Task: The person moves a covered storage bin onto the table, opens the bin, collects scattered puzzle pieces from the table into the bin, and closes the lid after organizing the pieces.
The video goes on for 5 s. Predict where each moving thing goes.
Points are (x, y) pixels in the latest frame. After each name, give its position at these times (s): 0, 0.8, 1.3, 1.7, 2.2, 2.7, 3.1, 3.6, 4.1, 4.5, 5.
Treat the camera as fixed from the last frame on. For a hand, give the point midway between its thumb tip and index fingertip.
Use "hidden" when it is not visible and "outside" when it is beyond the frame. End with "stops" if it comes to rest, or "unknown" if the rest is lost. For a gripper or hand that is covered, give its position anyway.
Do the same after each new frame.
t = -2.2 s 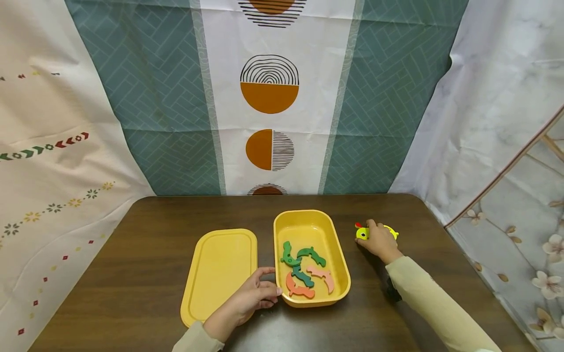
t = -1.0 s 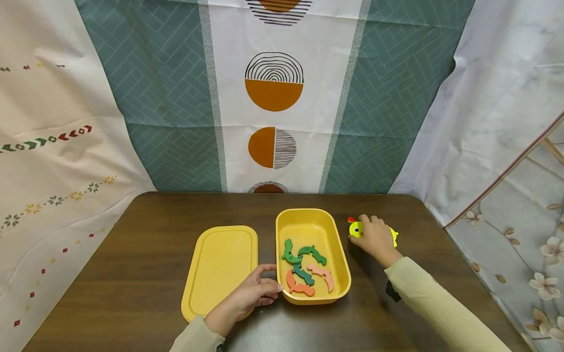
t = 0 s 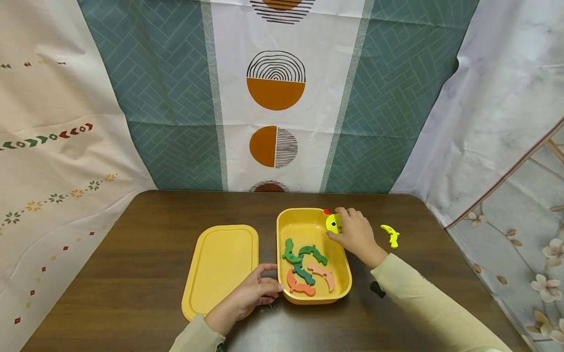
yellow caterpillar head puzzle piece: (335, 224) (310, 231) (303, 235) stops
right hand: (331, 223) (305, 231) (299, 236) (297, 234) (301, 234) (313, 228) (329, 223) (348, 222) (361, 221) (368, 221) (377, 222)

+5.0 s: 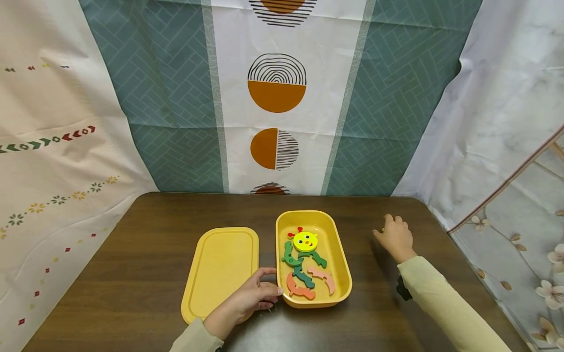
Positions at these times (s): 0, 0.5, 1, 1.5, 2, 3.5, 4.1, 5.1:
yellow curved puzzle piece: hidden (390, 232) (390, 232) (389, 234) (389, 239) (376, 242) (361, 239) (329, 254)
right hand: (378, 225) (386, 234) (389, 238) (389, 239) (391, 243) (375, 241) (360, 236) (322, 253)

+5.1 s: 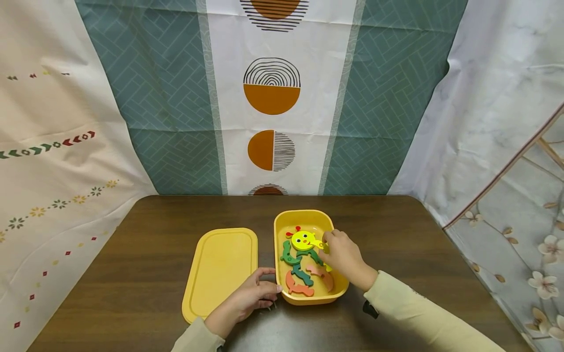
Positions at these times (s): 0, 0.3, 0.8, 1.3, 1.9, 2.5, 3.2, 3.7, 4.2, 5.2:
yellow curved puzzle piece: (324, 250) (318, 254) (314, 258) (314, 264) stops
left hand: (276, 281) (276, 281) (276, 281) (276, 281) (264, 272) (241, 260) (220, 257) (206, 262) (198, 267) (197, 274)
right hand: (319, 250) (315, 253) (312, 255) (312, 252) (302, 252) (277, 257) (250, 265) (245, 269) (242, 272) (246, 276)

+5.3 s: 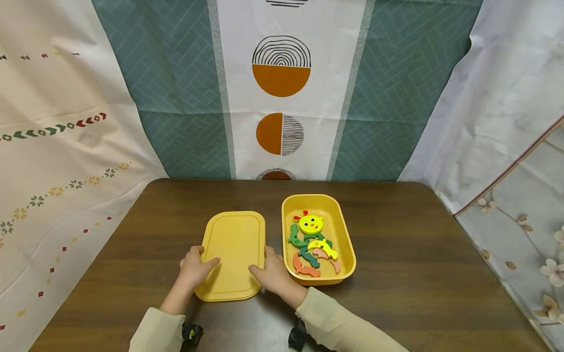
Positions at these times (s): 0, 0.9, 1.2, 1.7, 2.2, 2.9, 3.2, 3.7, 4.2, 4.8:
yellow bin lid: (232, 254) (225, 259) (224, 259) (221, 263) (221, 256) (235, 250) (244, 247) (260, 243) (276, 241) (296, 238)
left hand: (206, 254) (188, 257) (188, 258) (186, 261) (186, 258) (197, 249) (206, 248) (222, 242) (238, 240) (259, 237)
right hand: (255, 257) (258, 259) (256, 262) (251, 268) (252, 259) (267, 243) (277, 242) (292, 240) (306, 241) (324, 238)

